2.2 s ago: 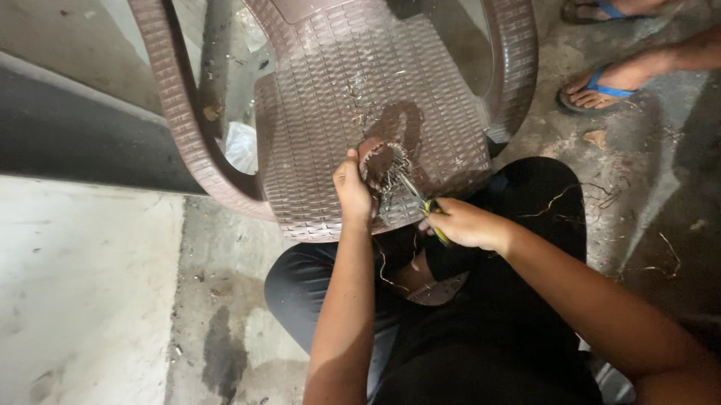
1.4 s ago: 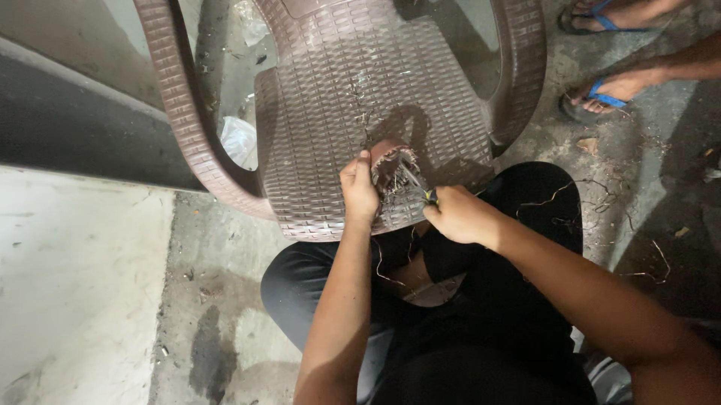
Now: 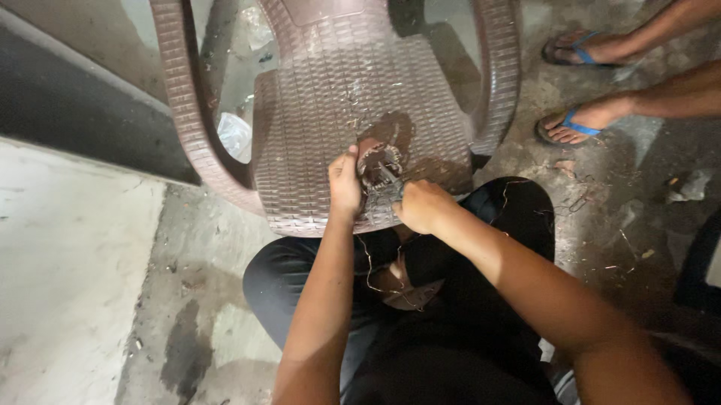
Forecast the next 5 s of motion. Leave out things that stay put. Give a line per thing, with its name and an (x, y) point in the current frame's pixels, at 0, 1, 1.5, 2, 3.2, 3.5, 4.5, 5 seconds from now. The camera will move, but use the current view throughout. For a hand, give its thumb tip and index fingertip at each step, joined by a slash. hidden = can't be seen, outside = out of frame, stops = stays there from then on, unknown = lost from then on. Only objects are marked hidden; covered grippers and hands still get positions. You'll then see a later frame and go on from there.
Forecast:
round motor stator with copper windings: (379, 166) (377, 156) (376, 148) (378, 149) (383, 149) (384, 149) stops
yellow and black needle-nose pliers: (401, 189) (400, 178) (421, 165) (434, 144) (417, 134) stops
left hand: (352, 147)/(369, 150) (357, 129)/(369, 139) (363, 130)/(373, 128) (364, 133)/(373, 133) (366, 134)/(373, 149) (369, 133)/(376, 147) (368, 137)/(375, 154) (370, 143)/(379, 146)
right hand: (393, 205)/(412, 203) (391, 195)/(409, 189) (427, 179)/(444, 176) (433, 155)/(451, 133) (402, 263)/(410, 255) (367, 293)/(378, 294) (380, 206)/(392, 194) (355, 234)/(354, 223)

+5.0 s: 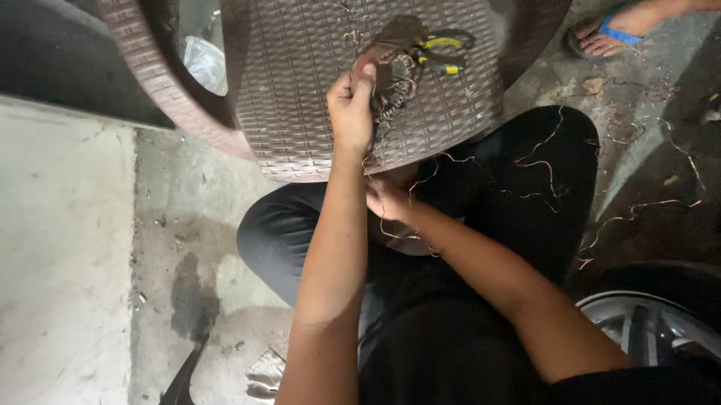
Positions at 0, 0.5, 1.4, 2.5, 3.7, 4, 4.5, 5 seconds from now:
left hand: (369, 67)/(379, 72) (369, 65)/(378, 81) (367, 69)/(373, 89) (375, 71)/(386, 72) (364, 77)/(375, 74) (366, 75)/(377, 82) (368, 73)/(380, 77) (370, 76)/(380, 76)
right hand: (354, 174)/(353, 162) (369, 150)/(369, 135) (385, 145)/(389, 127) (320, 250)/(297, 223) (361, 185)/(358, 160) (371, 162)/(372, 136) (372, 186)/(370, 153) (376, 166)/(379, 137)

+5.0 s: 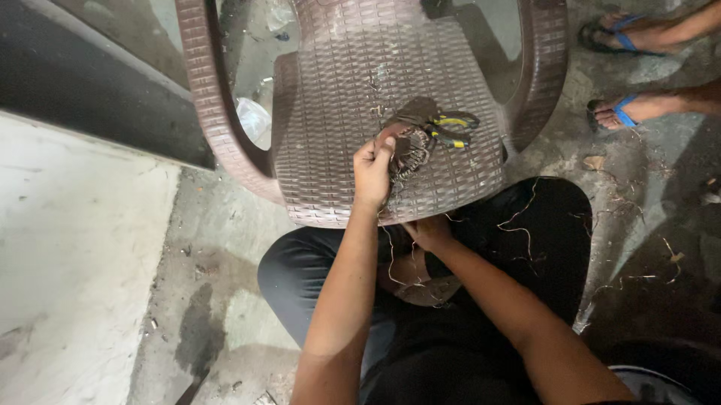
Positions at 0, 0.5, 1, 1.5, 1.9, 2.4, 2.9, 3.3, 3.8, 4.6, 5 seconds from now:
yellow and black needle-nose pliers: (442, 129) (442, 129) (442, 129) (442, 129) (443, 128) (444, 131) (505, 178) (456, 193) (450, 196) stops
left hand: (390, 138)/(400, 139) (391, 138)/(400, 134) (391, 140)/(400, 139) (393, 138)/(402, 134) (392, 138)/(401, 140) (392, 141)/(399, 133) (398, 151)/(402, 141) (398, 160)/(402, 153) (402, 157)/(404, 164) (381, 147)/(389, 172) (386, 147)/(403, 165)
right hand: (390, 218)/(395, 191) (389, 210)/(397, 186) (421, 256)/(421, 227) (464, 243)/(455, 234) (443, 148)/(446, 105) (437, 148)/(454, 124) (511, 185)/(510, 190) (469, 193)/(462, 197) (465, 191)/(452, 200) (428, 221)/(431, 209) (435, 226)/(455, 205)

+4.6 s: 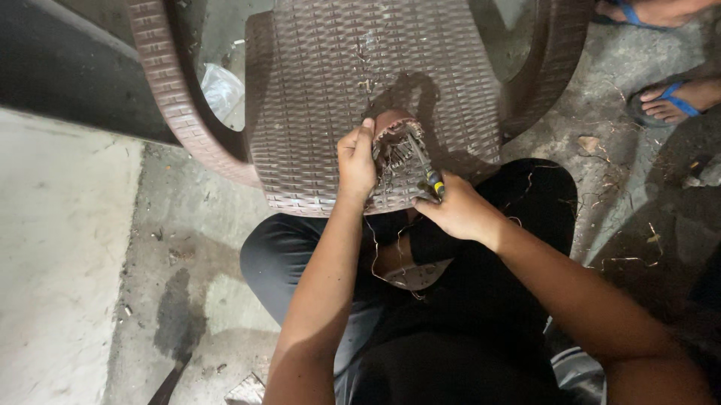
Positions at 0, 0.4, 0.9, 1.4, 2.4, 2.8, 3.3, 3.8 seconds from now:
round motor stator with copper windings: (395, 137) (401, 138) (405, 138) (405, 139) (446, 220) (447, 225) (443, 214) (414, 174)
yellow and black needle-nose pliers: (434, 181) (436, 180) (438, 179) (455, 189) (484, 193) (476, 191) (470, 189) (434, 149)
left hand: (368, 121)/(375, 149) (373, 122)/(391, 142) (377, 120)/(386, 146) (382, 118)/(393, 136) (480, 208)/(454, 212) (474, 213)/(442, 212) (470, 187)/(453, 196) (416, 145)/(416, 151)
right hand: (416, 202)/(419, 189) (423, 206)/(443, 184) (426, 207)/(449, 180) (460, 207)/(439, 195) (514, 186)/(463, 176) (507, 192)/(458, 179) (474, 207)/(455, 167) (447, 149)/(429, 137)

